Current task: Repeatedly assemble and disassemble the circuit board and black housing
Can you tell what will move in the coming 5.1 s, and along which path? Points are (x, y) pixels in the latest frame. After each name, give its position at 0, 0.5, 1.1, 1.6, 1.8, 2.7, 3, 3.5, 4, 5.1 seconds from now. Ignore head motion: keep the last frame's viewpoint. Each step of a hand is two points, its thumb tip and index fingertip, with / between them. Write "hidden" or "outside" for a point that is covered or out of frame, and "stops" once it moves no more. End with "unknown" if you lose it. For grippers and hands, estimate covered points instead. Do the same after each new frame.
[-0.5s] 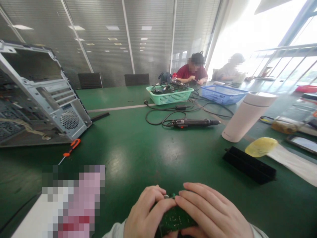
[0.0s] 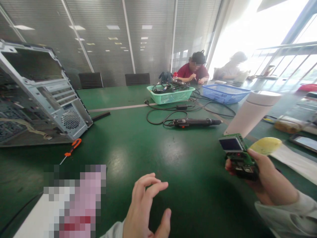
green circuit board with display: (239, 156) (256, 159) (227, 164) (203, 169) (189, 189) (190, 193) (188, 194) (186, 196) (185, 201) (165, 191)
black plastic housing: (251, 167) (251, 167) (225, 170) (202, 173) (190, 193) (192, 195) (187, 194) (186, 192) (187, 198) (196, 188)
left hand: (157, 206)/(166, 187) (157, 208)/(170, 192) (160, 209)/(172, 192) (160, 207)/(170, 186) (160, 203)/(165, 178) (165, 213)/(164, 176) (162, 209)/(159, 175) (163, 201)/(165, 182) (167, 207)/(169, 194) (155, 207)/(157, 182)
right hand: (254, 144)/(231, 160) (250, 160)/(257, 158) unknown

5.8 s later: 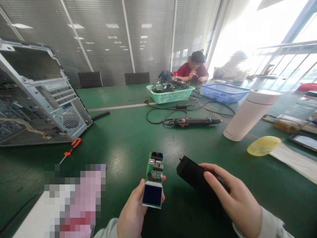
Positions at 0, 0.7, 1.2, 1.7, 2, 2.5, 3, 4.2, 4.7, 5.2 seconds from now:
green circuit board with display: (155, 180) (156, 181) (155, 180) (155, 176) (165, 182) (174, 208) (175, 193) hidden (260, 161) (235, 163)
black plastic housing: (198, 178) (196, 179) (245, 162) (253, 162) (258, 168) (258, 168) (258, 168) (258, 168) (258, 168) (235, 168)
left hand: (147, 177)/(162, 179) (143, 180)/(161, 180) (144, 176)/(159, 177) (143, 175)/(158, 174) (161, 189)/(163, 178) (171, 219)/(174, 198) (166, 212)/(163, 177) (162, 206)/(171, 187) (161, 206)/(171, 190) (160, 205)/(171, 191)
right hand: (201, 173)/(197, 169) (202, 167)/(186, 176) (241, 160)/(249, 158) (241, 161)/(253, 153) (225, 162)/(226, 146) (182, 227)/(174, 190) (183, 194)/(172, 185) unknown

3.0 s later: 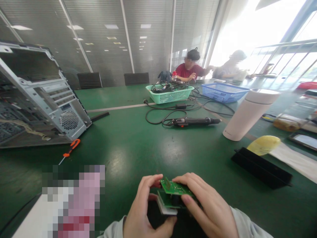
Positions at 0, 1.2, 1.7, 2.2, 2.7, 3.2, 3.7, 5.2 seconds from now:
green circuit board with display: (174, 194) hidden (260, 161) (235, 163) (205, 167) (174, 179) (180, 200) (180, 191)
black plastic housing: (262, 169) (262, 169) (262, 169) (235, 170) (193, 171) (173, 180) (181, 200) (180, 194)
left hand: (165, 213)/(162, 178) (161, 207)/(169, 188) (160, 207)/(169, 191) (159, 206)/(170, 192) (159, 206)/(163, 179) (155, 195)/(155, 172) (152, 193)/(160, 177) (159, 196)/(162, 186)

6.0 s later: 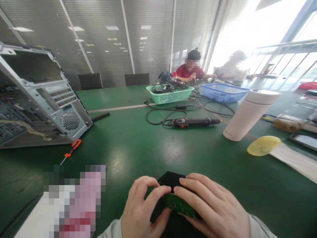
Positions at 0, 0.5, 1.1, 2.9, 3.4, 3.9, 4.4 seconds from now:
green circuit board with display: (178, 205) (162, 177) (156, 193) hidden (169, 200) (176, 202) (224, 157)
black plastic housing: (174, 183) (190, 173) (194, 176) (245, 162) (251, 164) (251, 164) hidden
left hand: (162, 200)/(169, 190) (159, 190)/(156, 173) (149, 182)/(166, 181) unknown
right hand: (189, 205)/(174, 189) (189, 180)/(186, 155) (196, 165)/(192, 158) (238, 152)/(247, 140) (186, 209)/(176, 183) (184, 211)/(177, 190) (236, 148)/(231, 150)

